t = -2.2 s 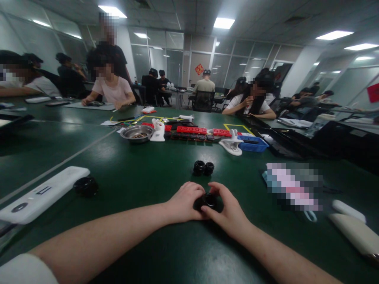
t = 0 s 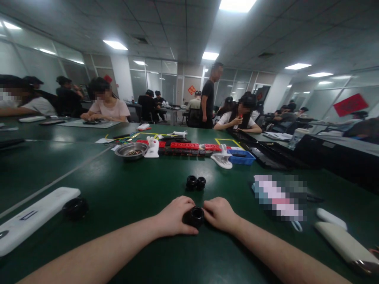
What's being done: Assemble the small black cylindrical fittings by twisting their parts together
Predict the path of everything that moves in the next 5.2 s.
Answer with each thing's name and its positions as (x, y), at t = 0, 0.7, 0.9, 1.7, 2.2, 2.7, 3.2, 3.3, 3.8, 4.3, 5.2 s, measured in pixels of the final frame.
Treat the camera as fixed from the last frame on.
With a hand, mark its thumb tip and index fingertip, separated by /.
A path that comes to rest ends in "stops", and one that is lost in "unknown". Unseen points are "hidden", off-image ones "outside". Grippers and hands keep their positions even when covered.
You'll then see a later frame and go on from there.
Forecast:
right hand: (202, 208)/(211, 215) (198, 225)/(192, 204) (199, 226)/(194, 208) (194, 224)/(196, 209) (196, 223)/(195, 209) (196, 223)/(196, 209) (196, 220)/(196, 208) (198, 220)/(197, 210) (202, 220)/(195, 207) (201, 219)/(195, 206) (198, 220)/(198, 208)

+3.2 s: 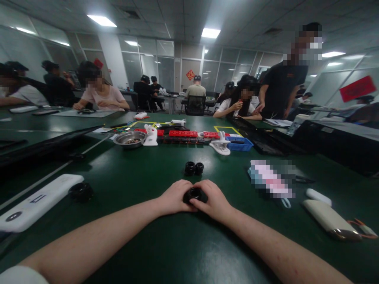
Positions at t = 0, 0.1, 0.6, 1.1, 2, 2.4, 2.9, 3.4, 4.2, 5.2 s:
right hand: (193, 200)/(193, 190) (195, 200)/(195, 191) (198, 200)/(192, 189) (198, 199)/(193, 188) (195, 199)/(195, 189) (195, 200)/(194, 184) (197, 198)/(195, 181) (196, 197)/(197, 182) (199, 200)/(192, 185) (200, 198)/(194, 180)

